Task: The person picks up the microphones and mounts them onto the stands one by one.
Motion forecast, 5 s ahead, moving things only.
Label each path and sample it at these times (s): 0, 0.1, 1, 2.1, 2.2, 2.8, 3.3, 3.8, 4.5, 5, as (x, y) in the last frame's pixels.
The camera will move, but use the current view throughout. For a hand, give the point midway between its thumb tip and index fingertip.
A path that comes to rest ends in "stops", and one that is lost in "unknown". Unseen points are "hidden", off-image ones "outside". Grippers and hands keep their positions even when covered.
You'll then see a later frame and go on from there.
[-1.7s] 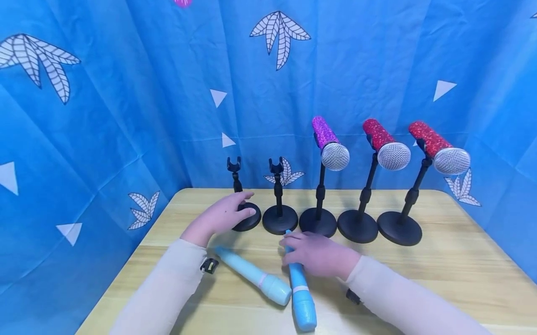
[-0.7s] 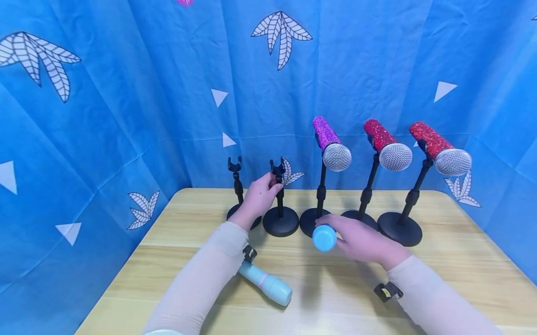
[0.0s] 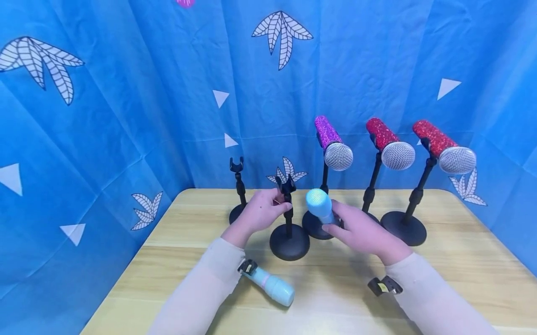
bright blue toy microphone: (321, 206) (321, 206) (315, 177) (299, 186) (299, 192) (300, 205) stops
black microphone stand: (289, 220) (291, 222) (299, 235) (300, 236) (300, 236) (299, 244) stops
left hand: (286, 206) (289, 209) (299, 222) (299, 222) (299, 223) (297, 220) (297, 220) (297, 219) (296, 221) (297, 225)
right hand: (319, 221) (318, 217) (302, 179) (291, 197) (291, 196) (291, 202) (291, 203) (297, 203) (306, 247) (307, 263)

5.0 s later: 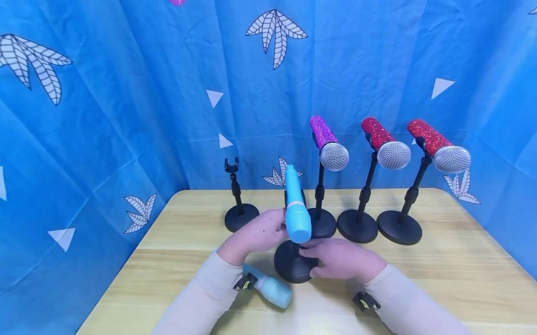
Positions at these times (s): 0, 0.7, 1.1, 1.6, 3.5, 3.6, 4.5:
bright blue toy microphone: (295, 204) (295, 204) (295, 204) (295, 204) hidden (296, 192) (297, 172)
black microphone stand: (295, 248) (296, 247) (296, 247) (295, 246) (295, 240) (295, 238) (295, 230)
right hand: (303, 264) (301, 262) (302, 262) (302, 262) (300, 259) (300, 258) (297, 248)

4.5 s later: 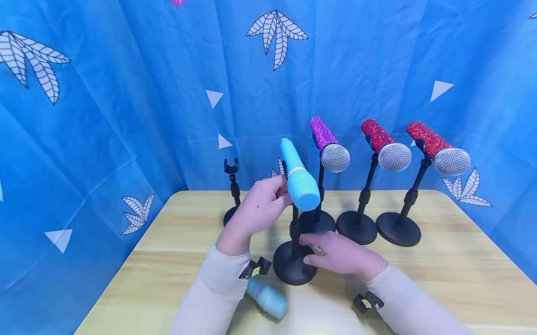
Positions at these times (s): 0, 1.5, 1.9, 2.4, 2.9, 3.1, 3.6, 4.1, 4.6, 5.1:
right hand: (297, 250) (286, 231) (288, 226) (287, 229) stops

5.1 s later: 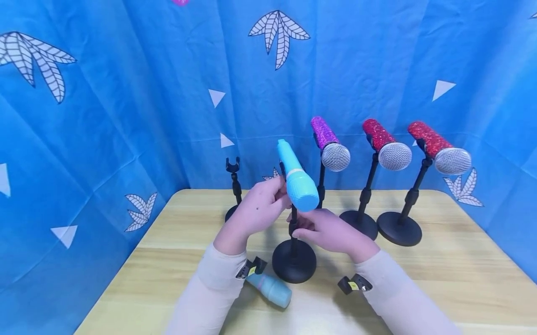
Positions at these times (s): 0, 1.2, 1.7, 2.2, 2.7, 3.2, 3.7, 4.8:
bright blue toy microphone: hidden (283, 167) (273, 147) (275, 142) stops
pale turquoise toy microphone: (263, 285) (263, 285) (263, 285) (263, 285) (263, 285) (249, 285) (255, 278) (292, 215)
black microphone stand: (294, 229) (285, 221) (277, 200) (277, 193) stops
black microphone stand: (237, 191) (237, 191) (237, 191) (237, 191) (237, 191) (237, 191) (237, 191) (241, 217)
right hand: (289, 230) (296, 264) (286, 238) (288, 228) (272, 235) (240, 275) (254, 264) (285, 212)

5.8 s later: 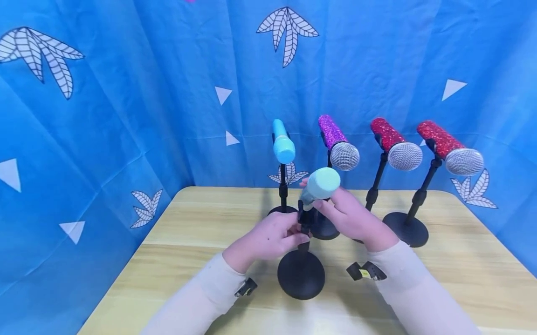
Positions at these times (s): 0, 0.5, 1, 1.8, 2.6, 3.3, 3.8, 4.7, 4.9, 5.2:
pale turquoise toy microphone: (319, 188) (316, 201) (313, 206) (308, 223) stops
black microphone stand: (304, 247) (305, 249) (305, 251) (305, 269) stops
right hand: (305, 193) (297, 211) (296, 213) (297, 217) (321, 211) (310, 280) (320, 281) (323, 280) (322, 279) (314, 276)

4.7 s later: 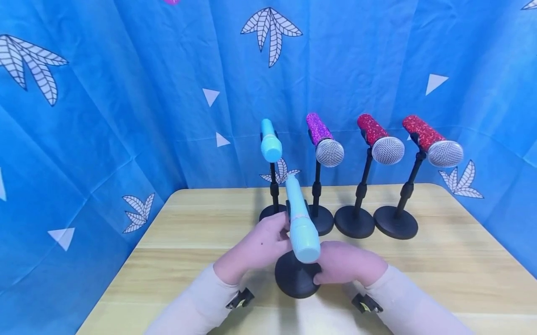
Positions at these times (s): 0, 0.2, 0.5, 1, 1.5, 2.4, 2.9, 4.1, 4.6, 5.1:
pale turquoise toy microphone: (300, 219) (300, 218) (297, 218) (301, 215) (301, 201) (301, 187) (301, 188) (301, 189) (304, 188) (299, 187)
black microphone stand: (298, 267) (298, 267) (298, 267) (298, 261) (297, 252) (297, 244) stops
left hand: (295, 236) (295, 234) (299, 232) (293, 229) (294, 216) (292, 208) stops
right hand: (314, 276) (313, 275) (305, 272) (307, 273) (302, 270) (289, 243) (286, 240) (289, 240) (288, 240) (290, 247)

